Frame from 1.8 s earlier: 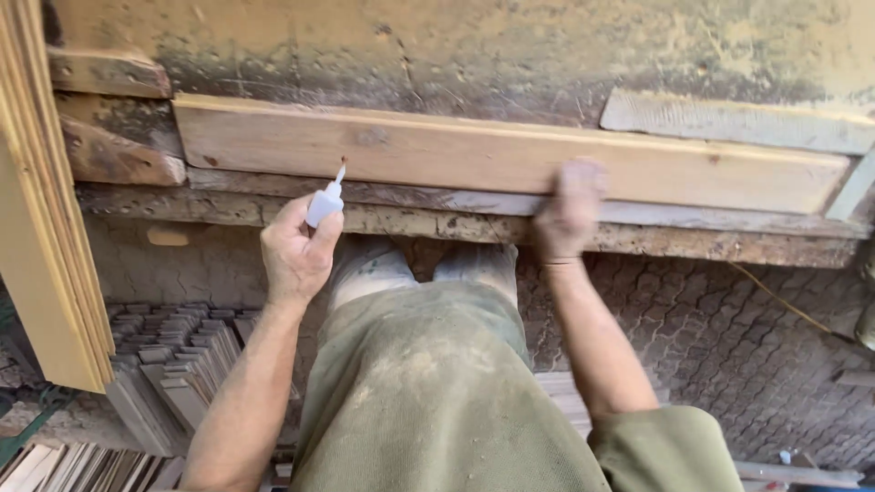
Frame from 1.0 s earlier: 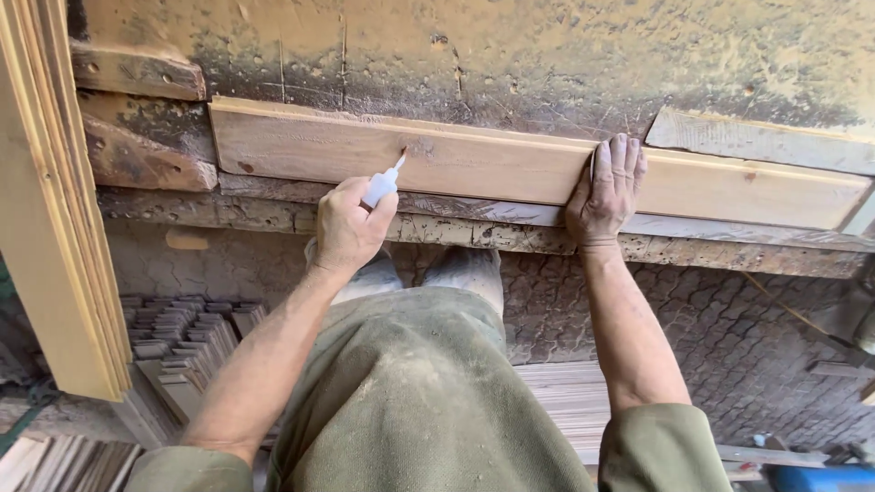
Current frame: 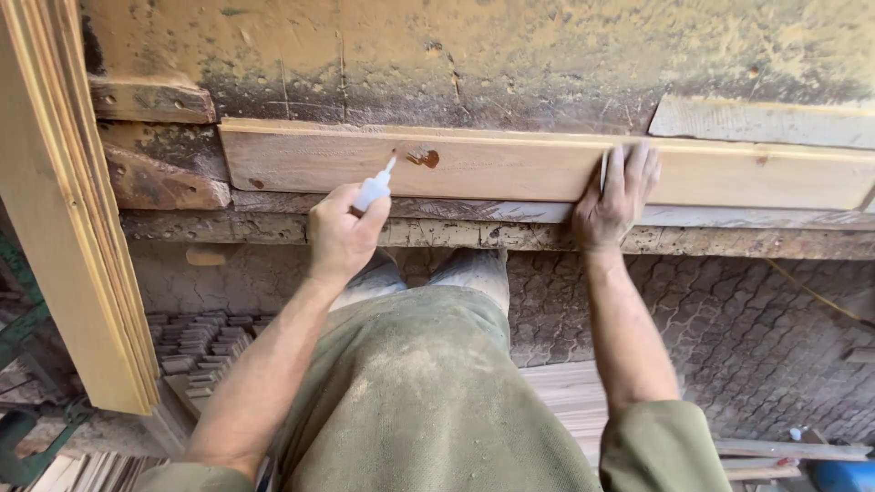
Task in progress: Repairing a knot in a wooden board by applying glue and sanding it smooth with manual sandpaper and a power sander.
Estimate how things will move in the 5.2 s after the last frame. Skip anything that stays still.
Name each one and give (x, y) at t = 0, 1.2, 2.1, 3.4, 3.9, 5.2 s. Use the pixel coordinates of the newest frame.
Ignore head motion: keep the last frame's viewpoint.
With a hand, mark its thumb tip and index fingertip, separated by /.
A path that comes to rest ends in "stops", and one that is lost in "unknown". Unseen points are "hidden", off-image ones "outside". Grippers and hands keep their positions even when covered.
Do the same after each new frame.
small white glue bottle: (372, 191) (542, 211) (663, 287) outside stops
power sander with yellow-rimmed disc: hidden outside outside outside outside (736, 319)
small piece of sandpaper: (604, 169) (677, 186) hidden hidden outside outside
left hand: (383, 200)/(376, 200) (550, 225)/(542, 206) (669, 303)/(669, 282) outside (747, 327)/(717, 311) (688, 371)/(669, 355)
right hand: (600, 168)/(611, 142) (696, 192)/(720, 162) outside outside outside (727, 359)/(701, 311)

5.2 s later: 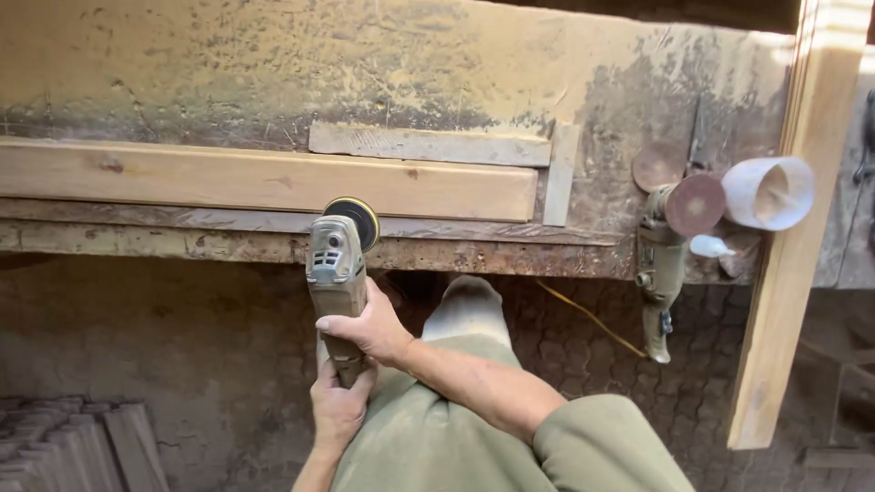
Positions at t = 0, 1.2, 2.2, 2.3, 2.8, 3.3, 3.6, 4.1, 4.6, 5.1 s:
power sander with yellow-rimmed disc: (338, 283) (358, 235) (475, 238) (439, 242) (462, 264) (431, 261) (379, 275) (403, 271) (486, 256) (440, 254)
left hand: (370, 372)/(360, 359) (345, 266)/(349, 271) (445, 277)/(444, 273) (418, 282)/(426, 278) (437, 299)/(425, 293) (402, 309)/(406, 306) (369, 354)/(350, 330) (397, 354)/(382, 334) (464, 285)/(454, 283) (414, 291)/(417, 291)
right hand: (328, 323)/(337, 288) (336, 256)/(349, 239) (443, 261)/(452, 245) (408, 268)/(418, 248) (434, 285)/(445, 267) (402, 288)/(412, 272) (362, 316)/(368, 281) (389, 306)/(395, 273) (457, 274)/(460, 263) (408, 273)/(412, 260)

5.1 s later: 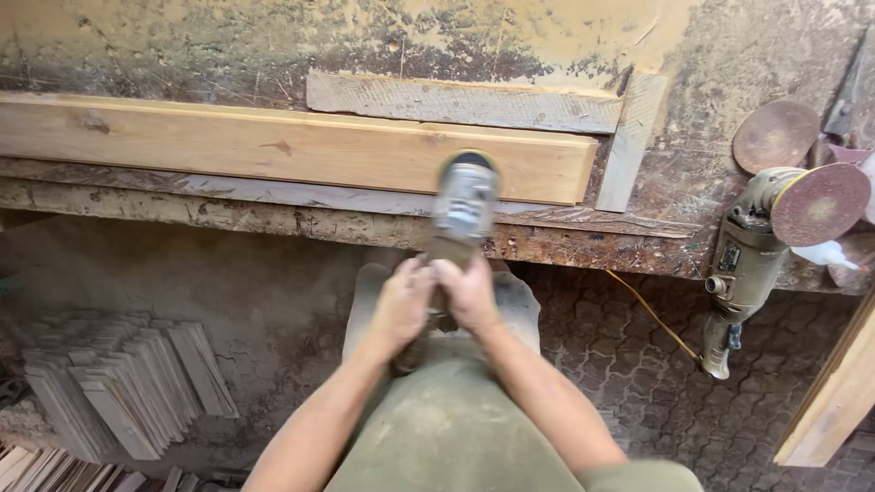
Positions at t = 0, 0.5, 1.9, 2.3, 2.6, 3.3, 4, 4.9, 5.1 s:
power sander with yellow-rimmed disc: (457, 241) (365, 229) (490, 228) (352, 214) (393, 219) (432, 205) (144, 192) (306, 195) (180, 187)
left hand: (428, 275)/(433, 271) (348, 264)/(369, 267) (468, 254)/(462, 253) (337, 247)/(358, 251) (377, 250)/(394, 254) (405, 230)/(402, 241) (127, 221)/(168, 222) (279, 218)/(299, 222) (144, 207)/(185, 217)
right hand: (419, 260)/(426, 242) (347, 256)/(366, 227) (470, 244)/(474, 229) (329, 237)/(351, 212) (371, 243)/(391, 217) (408, 219)/(410, 204) (97, 210)/(137, 192) (286, 200)/(293, 189) (160, 195)/(177, 185)

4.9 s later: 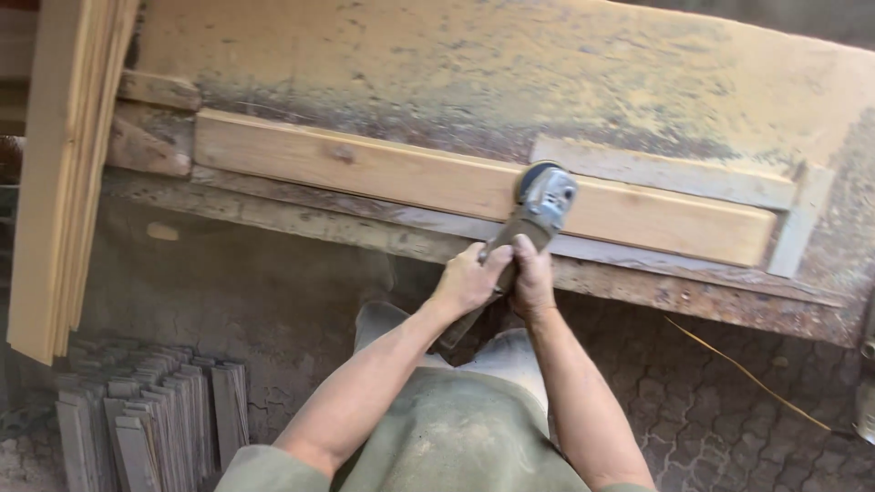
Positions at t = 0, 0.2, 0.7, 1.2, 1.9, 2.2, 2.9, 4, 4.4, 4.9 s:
power sander with yellow-rimmed disc: (528, 232) (409, 215) (190, 178) (193, 175) (495, 231) (507, 237) (162, 192) (568, 260) (363, 226) (170, 213)
left hand: (514, 248)/(496, 258) (387, 227)/(389, 243) (157, 199)/(205, 220) (179, 204)/(210, 221) (462, 244)/(459, 258) (488, 253)/(474, 263) (143, 203)/(186, 223) (553, 276)/(528, 282) (338, 242)/(349, 257) (148, 227)/(188, 245)
right hand: (513, 234)/(510, 227) (392, 219)/(399, 213) (177, 196)/(196, 180) (171, 189)/(179, 179) (478, 241)/(473, 244) (499, 243)/(490, 243) (140, 205)/(162, 207) (564, 265)/(549, 266) (349, 234)/(355, 232) (141, 225)/(170, 221)

